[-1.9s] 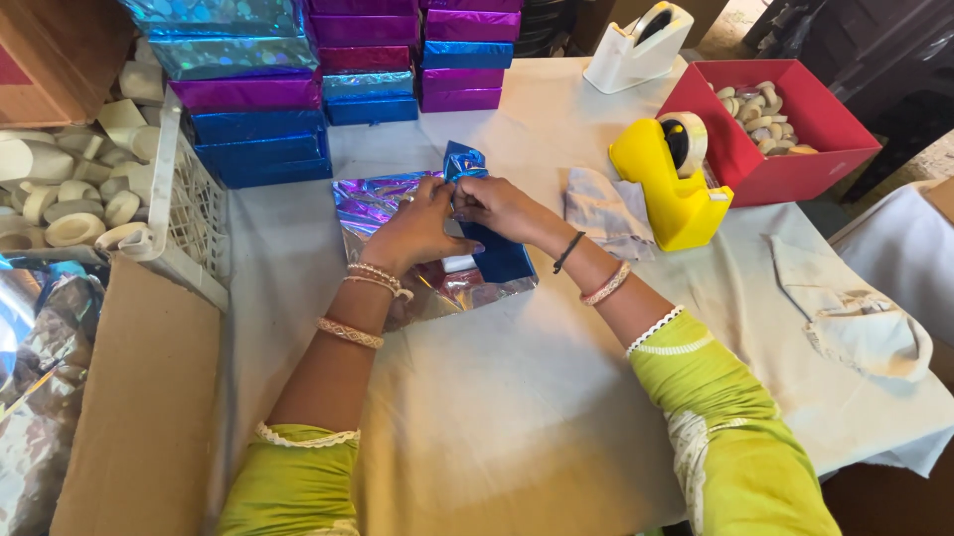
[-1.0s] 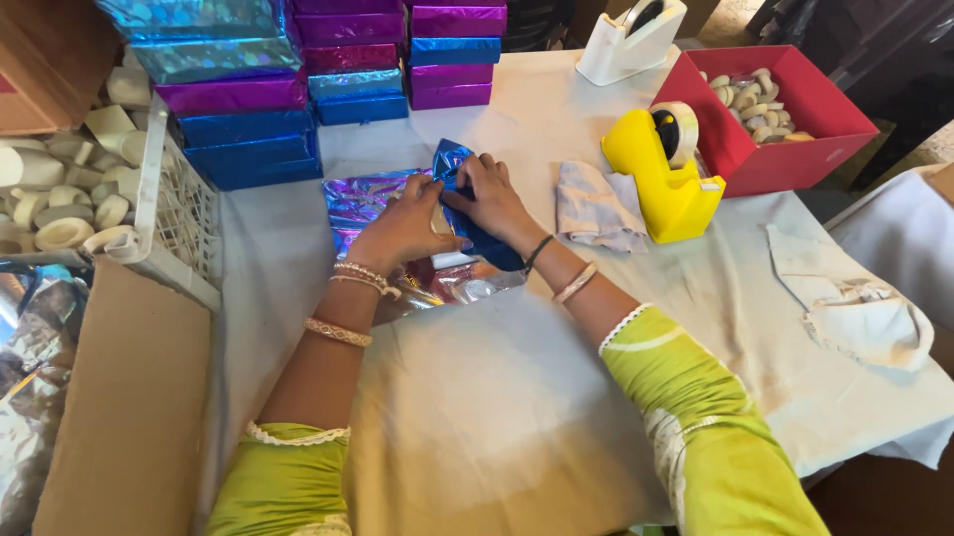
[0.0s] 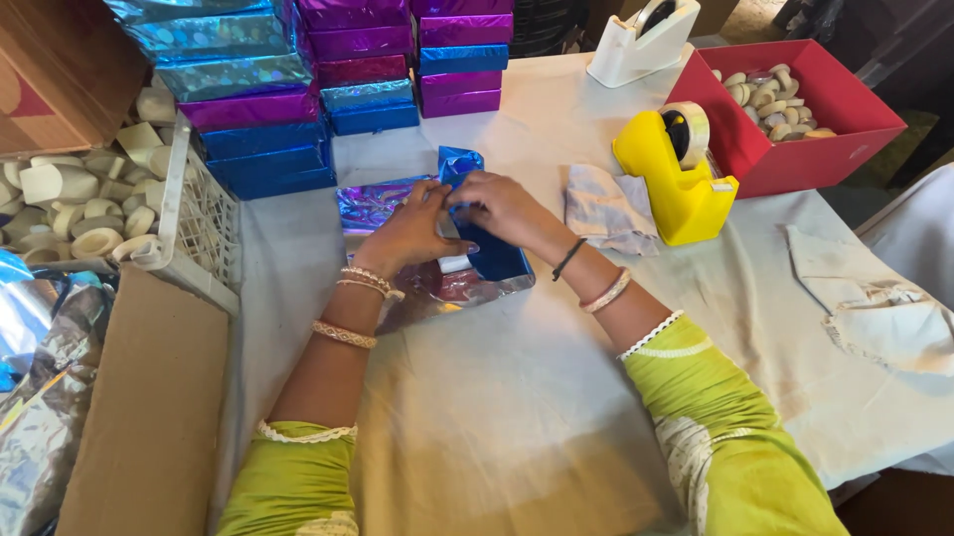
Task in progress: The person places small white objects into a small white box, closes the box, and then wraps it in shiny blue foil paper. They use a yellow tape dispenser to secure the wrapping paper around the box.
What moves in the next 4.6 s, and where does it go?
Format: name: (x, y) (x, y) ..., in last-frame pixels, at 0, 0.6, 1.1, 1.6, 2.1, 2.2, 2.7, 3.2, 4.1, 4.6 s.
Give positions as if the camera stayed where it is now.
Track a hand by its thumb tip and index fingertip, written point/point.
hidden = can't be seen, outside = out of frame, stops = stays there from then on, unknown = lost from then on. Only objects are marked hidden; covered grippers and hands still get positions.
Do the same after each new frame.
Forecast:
shiny blue foil wrapping paper: (441, 241) (439, 239) (439, 232) (462, 232) (471, 229) (471, 230) (472, 233) (479, 231) (476, 234) (477, 219)
small white box: (455, 250) (449, 238) (448, 224) (451, 231) hidden hidden hidden hidden hidden hidden
left hand: (470, 252)/(446, 186) (454, 249)/(442, 178) (384, 209)/(349, 173) (429, 203)/(428, 145) (461, 200)/(447, 142) (463, 201)/(450, 142) (472, 205)/(457, 145) (469, 187)/(468, 155) (472, 182)/(464, 152) (494, 275)/(484, 231)
right hand: (462, 217)/(452, 206) (464, 243)/(452, 221) (466, 252)/(451, 223) (466, 250)/(455, 214) (472, 250)/(455, 179) (474, 249)/(452, 178) (471, 244)/(456, 167) (495, 236)/(472, 167) (482, 211)/(471, 197) (480, 208)/(467, 201)

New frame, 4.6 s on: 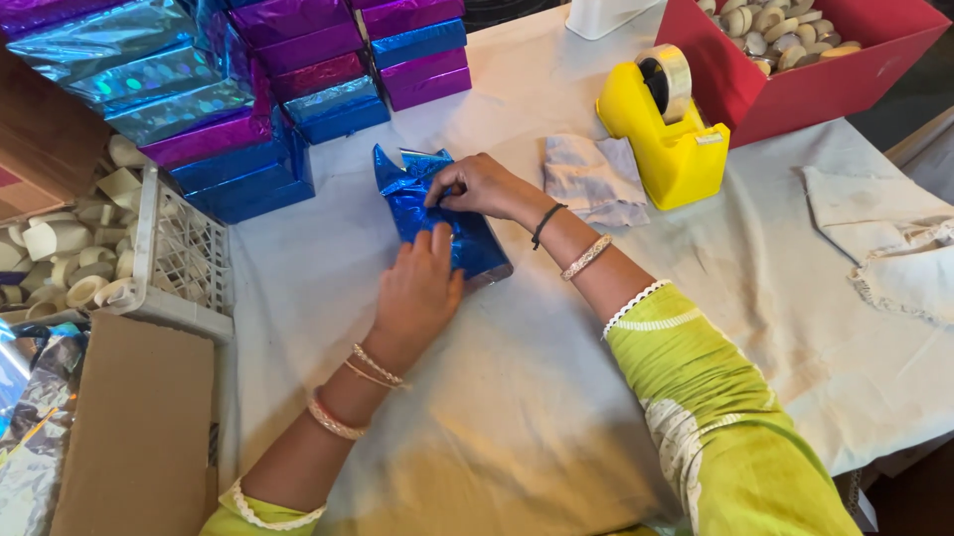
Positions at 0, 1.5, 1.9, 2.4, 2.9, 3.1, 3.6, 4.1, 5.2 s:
left hand: (462, 276)/(445, 233) (380, 164)/(372, 162) (425, 231)/(413, 209) (445, 241)/(417, 198) (449, 260)/(421, 190) (453, 273)/(421, 190) (456, 265)/(434, 198) (458, 268)/(427, 186) (470, 261)/(432, 176)
right hand: (444, 208)/(430, 203) (439, 217)/(422, 214) (442, 214)/(422, 204) (445, 207)/(423, 197) (453, 246)/(420, 172) (455, 252)/(418, 176) (470, 261)/(426, 187) (486, 220)/(452, 159) (710, 121)/(713, 124)

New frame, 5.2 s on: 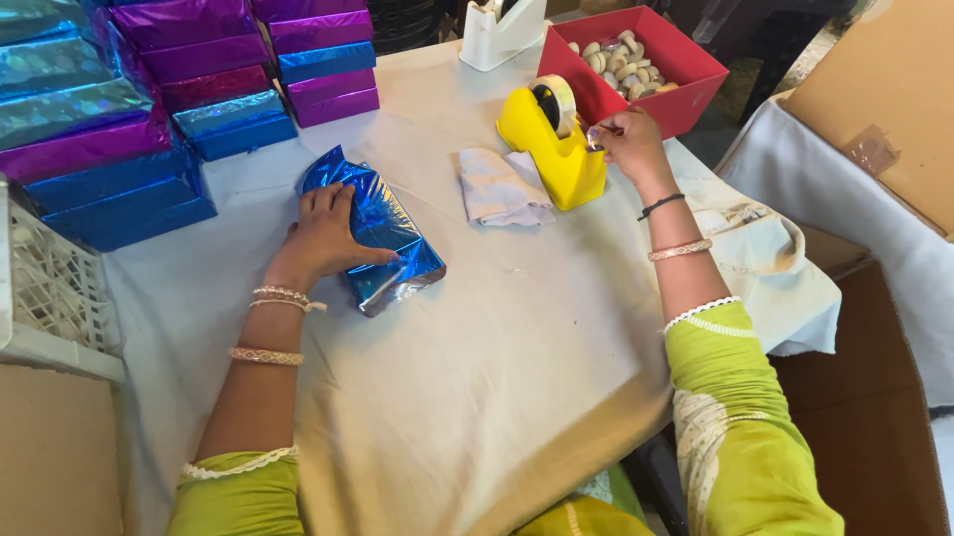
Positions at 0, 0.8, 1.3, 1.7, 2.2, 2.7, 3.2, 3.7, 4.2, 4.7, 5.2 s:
piece of clear tape: (595, 137) (600, 144) (607, 149) (607, 155) (604, 158) (449, 205) (373, 204) (379, 204) (380, 196) (381, 189) (382, 182)
right hand: (591, 131)/(594, 134) (610, 134)/(612, 135) (612, 148)/(619, 149) (611, 156)/(610, 161) (606, 160)/(606, 167) (447, 206)/(452, 201) (367, 209)/(375, 200) (373, 197)/(381, 190) (363, 208)/(372, 198) (366, 213)/(369, 194) (391, 190)/(395, 175)

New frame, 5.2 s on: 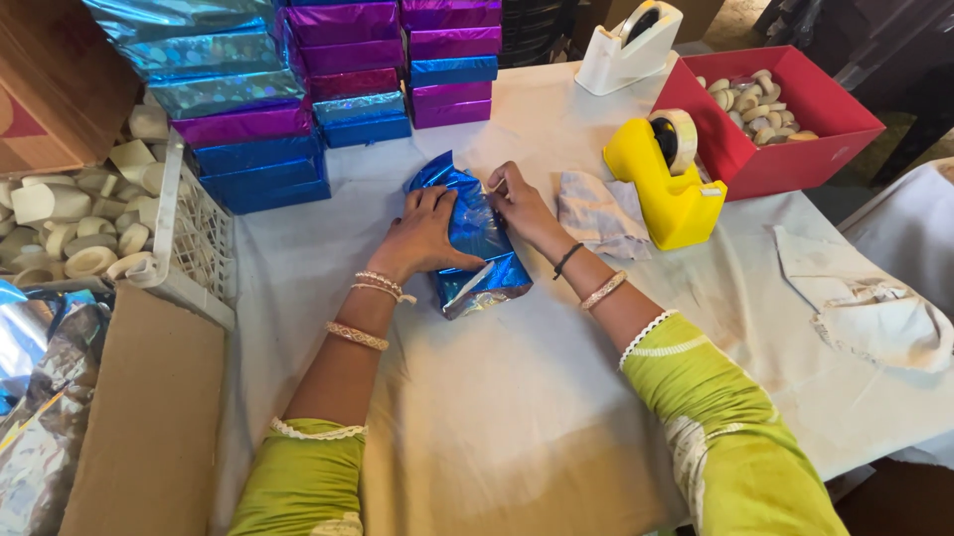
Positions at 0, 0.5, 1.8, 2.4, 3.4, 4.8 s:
shiny blue foil wrapping paper: (467, 237) (467, 236) (459, 194) (455, 194) (472, 209) (475, 207)
left hand: (479, 271)/(452, 189) (480, 272)/(454, 191) (445, 187)/(384, 130) (452, 175)/(423, 141) (457, 178)/(433, 134) (471, 177)/(456, 132)
right hand: (489, 197)/(496, 183) (468, 203)/(491, 185) (477, 188)/(494, 133) (477, 205)/(487, 137) (504, 159)/(505, 143) (526, 141)/(550, 110)

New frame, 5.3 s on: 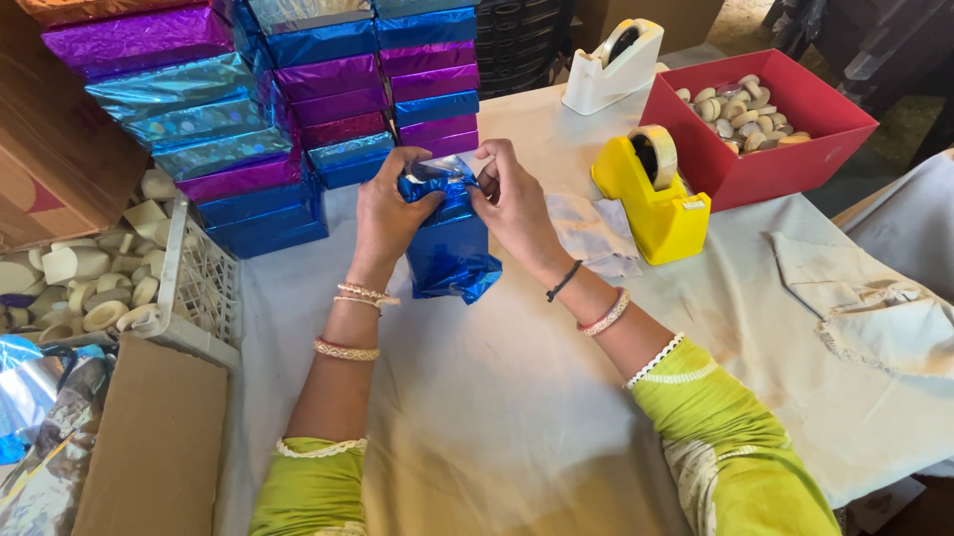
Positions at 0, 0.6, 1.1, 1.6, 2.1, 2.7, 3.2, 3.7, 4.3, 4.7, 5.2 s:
shiny blue foil wrapping paper: (447, 225) (448, 228) (447, 232) (443, 233) (437, 232) stops
left hand: (443, 195)/(425, 156) (448, 192)/(429, 153) (448, 190)/(430, 156) (444, 192)/(426, 163) (441, 190)/(429, 172) (425, 182)/(420, 170) (376, 158)/(349, 167) (393, 209)/(380, 208) (396, 216)/(397, 216) (399, 222)/(412, 215) (406, 232)/(419, 228)
right hand: (469, 190)/(482, 154) (469, 189)/(484, 156) (471, 179)/(479, 161) (467, 170)/(474, 149) (460, 163)/(471, 141) (449, 198)/(448, 177) (446, 218)/(424, 206) (439, 216)/(398, 211) (447, 206)/(412, 174) (448, 202)/(414, 171) (438, 210)/(417, 174)

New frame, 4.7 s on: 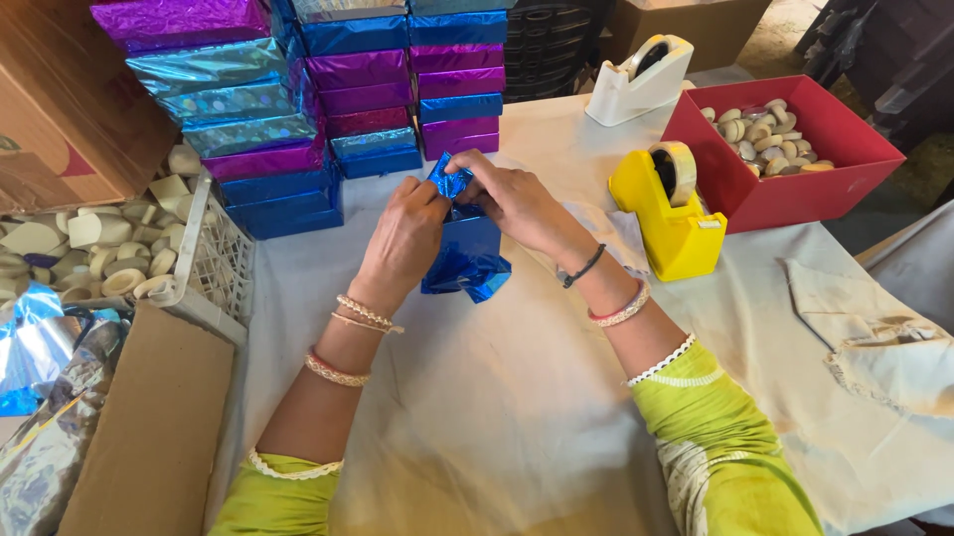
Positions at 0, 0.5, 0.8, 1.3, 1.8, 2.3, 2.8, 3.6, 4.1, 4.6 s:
shiny blue foil wrapping paper: (462, 229) (466, 229) (464, 228) (461, 229) (464, 234) (465, 235) (466, 239) (469, 236) (469, 233) (479, 213)
left hand: (434, 215)/(446, 209) (439, 226)/(452, 222) (443, 201)/(442, 177) (425, 182)/(420, 156) (430, 180)/(433, 170) (441, 188)/(439, 185) (438, 199)/(442, 194) (446, 226)/(443, 217) (441, 233)/(446, 206) (460, 202)/(454, 182)
right hand: (483, 199)/(454, 166) (472, 206)/(456, 169) (478, 189)/(474, 151) (469, 187)/(460, 161) (469, 186)/(459, 165) (463, 186)/(474, 168) (472, 199)/(473, 194) (492, 224)/(479, 210) (492, 220)/(484, 201) (499, 192)/(493, 181)

